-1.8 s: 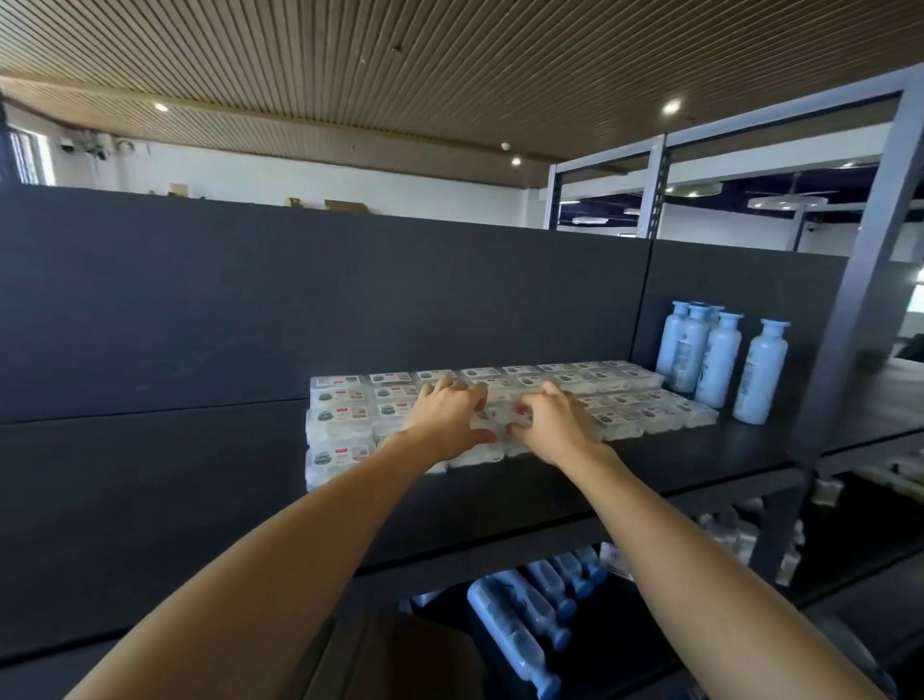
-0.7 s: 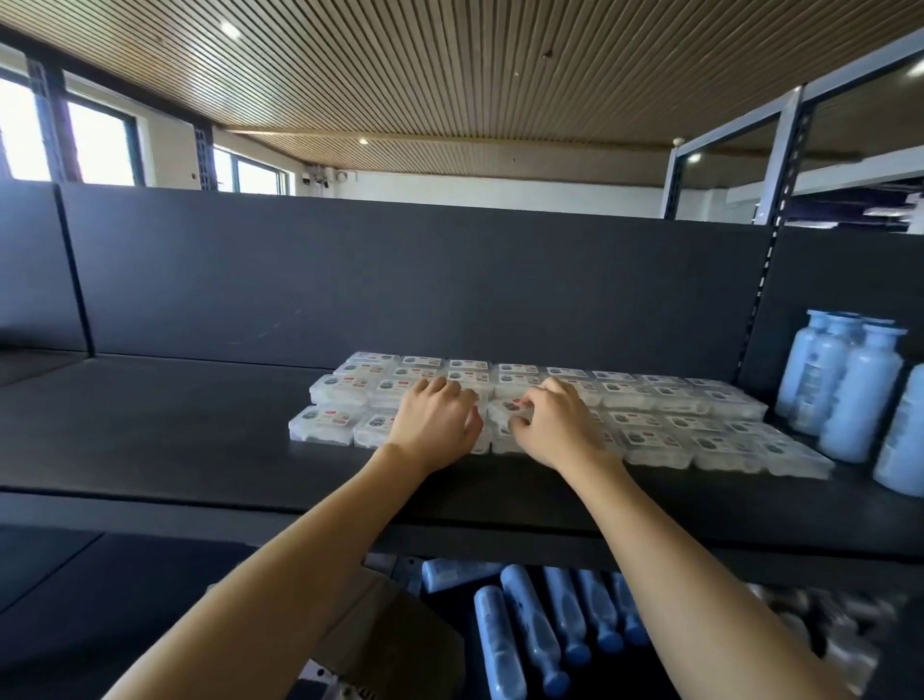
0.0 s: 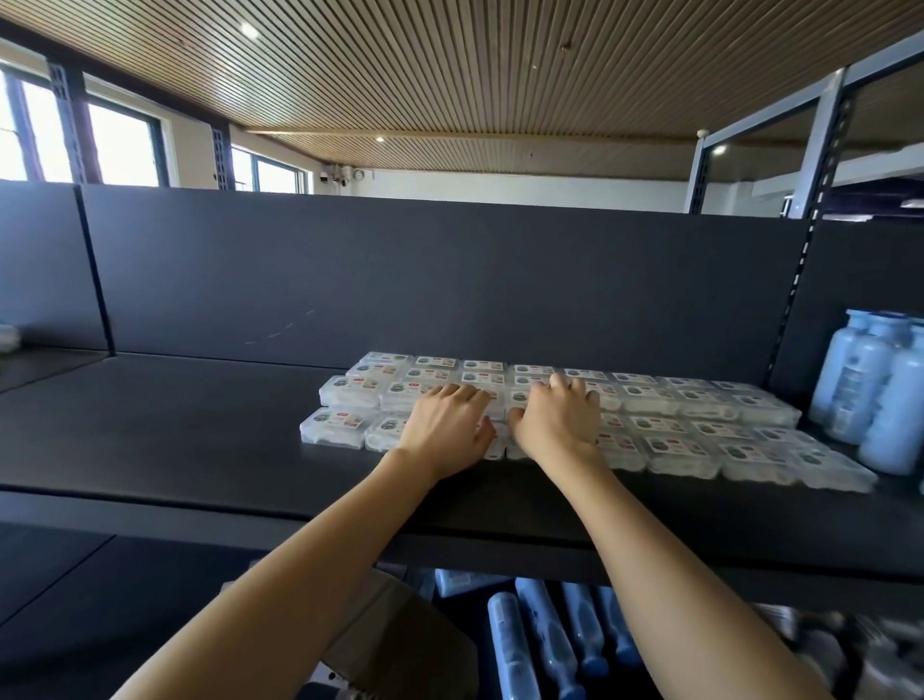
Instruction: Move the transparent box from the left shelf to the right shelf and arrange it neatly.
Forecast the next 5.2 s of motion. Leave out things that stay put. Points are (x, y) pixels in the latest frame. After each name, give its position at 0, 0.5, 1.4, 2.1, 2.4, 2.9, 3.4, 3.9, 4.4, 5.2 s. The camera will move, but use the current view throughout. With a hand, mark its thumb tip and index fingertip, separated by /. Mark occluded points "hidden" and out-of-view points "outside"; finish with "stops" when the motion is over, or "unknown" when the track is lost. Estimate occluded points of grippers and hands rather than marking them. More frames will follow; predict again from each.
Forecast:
left hand: (486, 417)/(483, 403) (489, 416)/(477, 393) (334, 395)/(354, 379) (53, 392)/(78, 374) outside outside outside outside outside outside
right hand: (515, 407)/(538, 388) (525, 400)/(542, 393) (430, 404)/(405, 386) (132, 391)/(127, 379) outside outside outside outside outside outside

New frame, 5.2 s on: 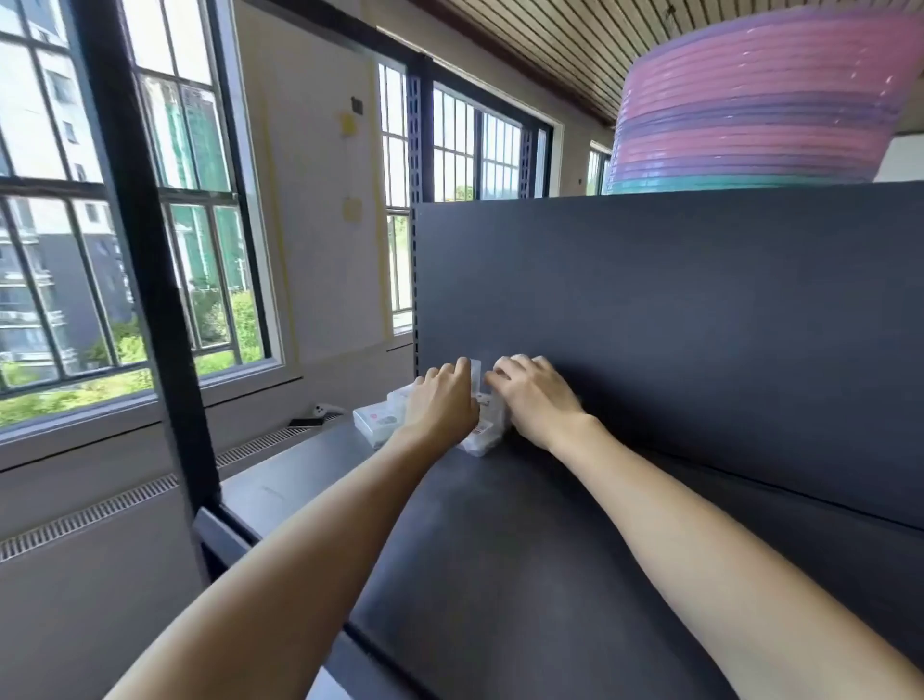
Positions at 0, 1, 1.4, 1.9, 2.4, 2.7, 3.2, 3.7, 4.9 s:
transparent plastic box: (471, 377) (592, 447) (771, 552) hidden hidden hidden hidden hidden hidden
transparent plastic box: hidden (641, 487) (821, 631) hidden hidden hidden hidden hidden hidden
left hand: (469, 396)/(464, 376) (563, 455)/(579, 434) (709, 553)/(760, 530) unknown
right hand: (514, 399)/(494, 385) (676, 529)/(653, 464) outside/(851, 616) unknown

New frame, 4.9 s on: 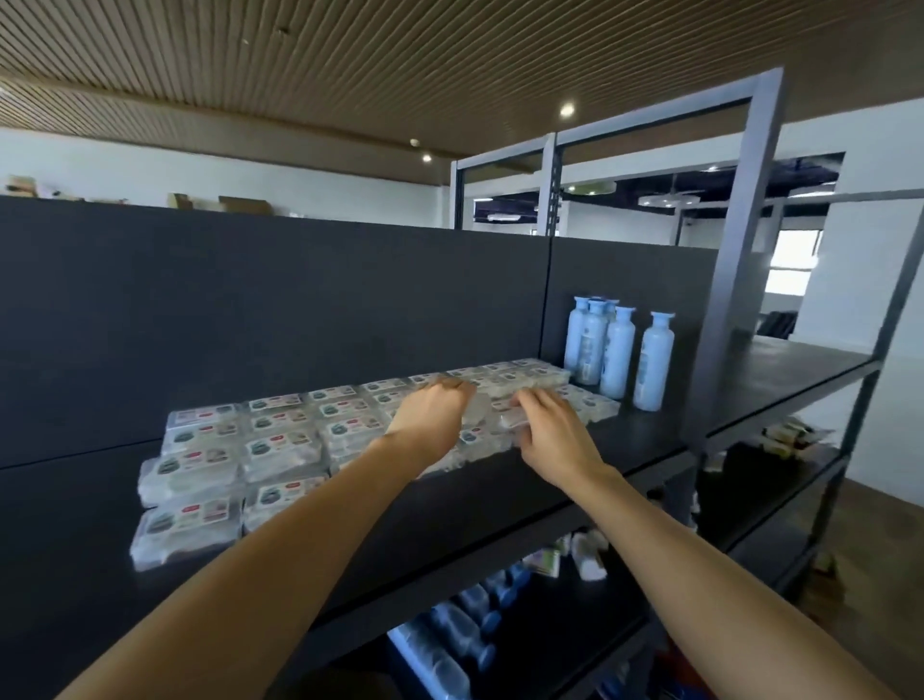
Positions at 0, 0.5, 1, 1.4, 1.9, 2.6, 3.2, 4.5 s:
transparent plastic box: (514, 414) (521, 404) (528, 404) (526, 401) (528, 404) (525, 400) (517, 393) hidden
left hand: (439, 411)/(465, 393) (478, 412)/(494, 390) (500, 411)/(493, 396) (498, 413)/(494, 395) (495, 419)/(498, 405) (516, 409)/(504, 402) (518, 410)/(476, 407) (400, 443)/(383, 400)
right hand: (533, 429)/(514, 405) (527, 412)/(518, 387) (531, 407)/(528, 399) (527, 406)/(523, 397) (531, 408)/(520, 397) (536, 397)/(525, 389) (534, 405)/(537, 400) (432, 442)/(416, 403)

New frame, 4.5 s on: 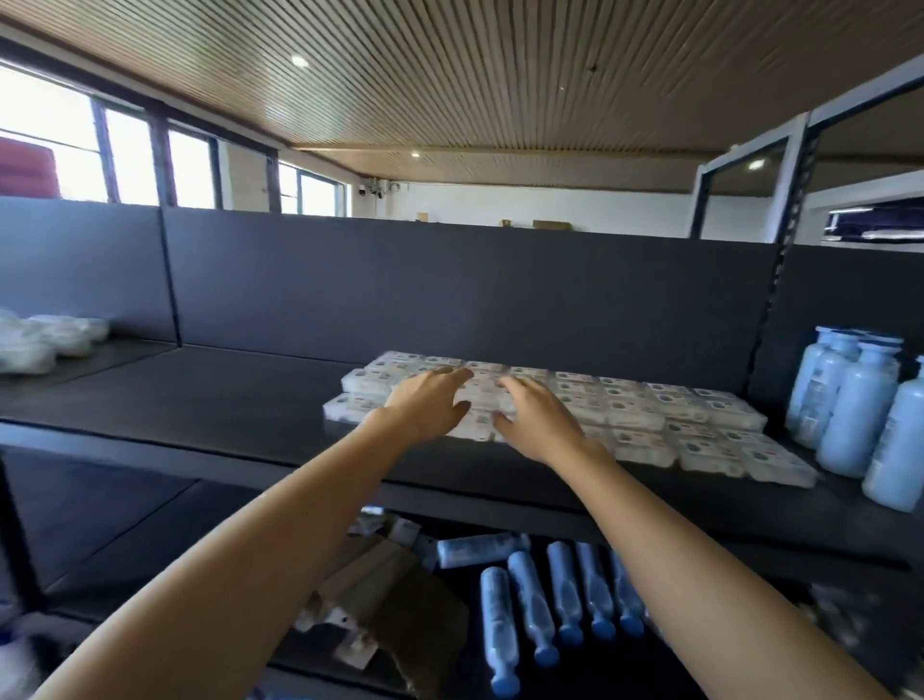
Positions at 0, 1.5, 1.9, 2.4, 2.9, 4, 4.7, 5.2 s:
left hand: (466, 400)/(471, 366) outside outside outside outside outside outside outside
right hand: (493, 409)/(497, 377) outside outside outside outside outside outside outside

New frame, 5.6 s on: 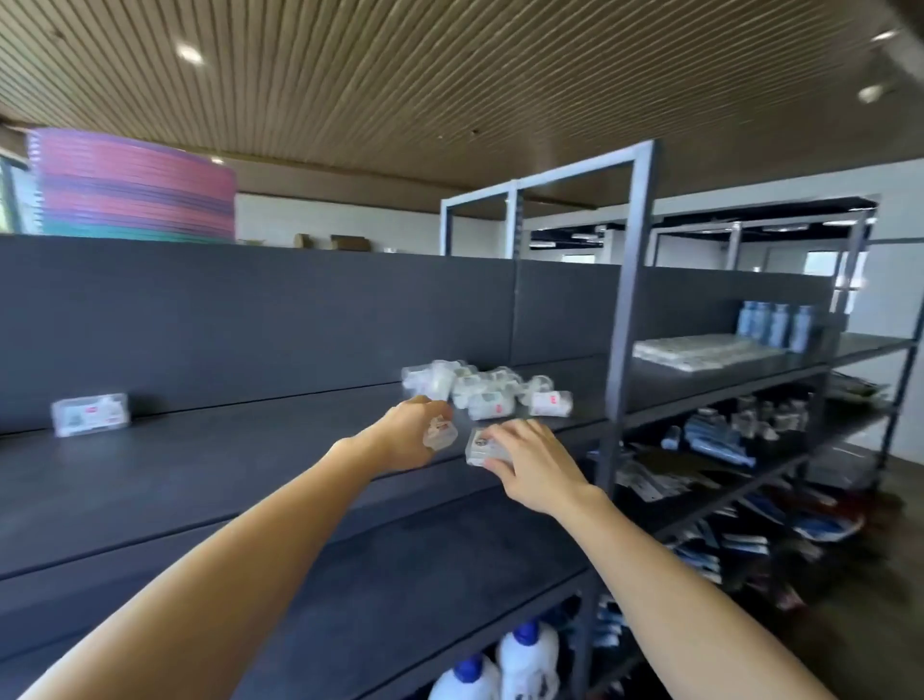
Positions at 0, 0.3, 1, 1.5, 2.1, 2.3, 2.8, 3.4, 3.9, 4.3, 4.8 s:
transparent plastic box: (439, 433) (586, 447) (714, 428) (733, 386) (751, 365) (755, 352) (762, 344) stops
transparent plastic box: (487, 447) (633, 461) (749, 439) (767, 400) (780, 372) (787, 360) (786, 346) (777, 343) (774, 339) (773, 337) (782, 337)
left hand: (428, 448)/(448, 421) (570, 456)/(590, 429) (701, 436)/(717, 415) (730, 394)/(734, 378) (747, 372)/(750, 360) (752, 358)/(751, 346) (761, 350)/(756, 339) (765, 344)/(760, 338) (755, 346)/(750, 337) (751, 346)/(746, 339) (752, 338)/(739, 330)
right hand: (487, 458)/(485, 430) (637, 472)/(631, 444) (754, 448)/(751, 427) (767, 408)/(768, 393) (778, 381)/(779, 366) (784, 368)/(787, 356) (782, 353)/(786, 345) (777, 346)/(771, 339) (773, 350)/(764, 340) (770, 343)/(762, 337) (762, 339)/(752, 331)

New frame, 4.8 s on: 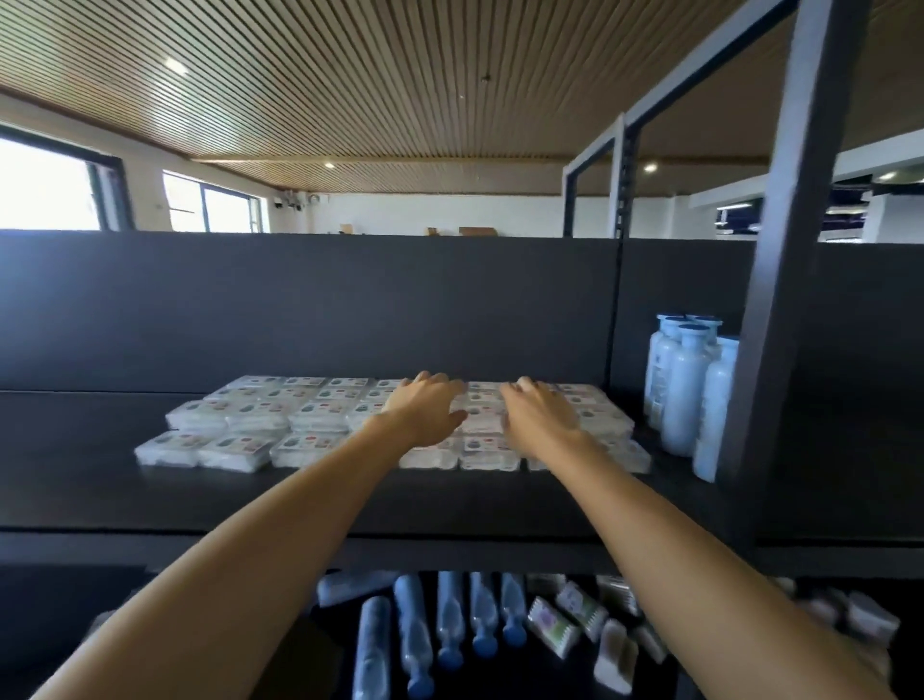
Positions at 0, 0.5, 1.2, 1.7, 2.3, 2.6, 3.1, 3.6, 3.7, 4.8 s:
left hand: (465, 408)/(465, 383) outside outside outside outside outside outside outside outside outside
right hand: (511, 415)/(506, 390) (25, 524)/(70, 460) outside outside outside outside outside outside outside outside

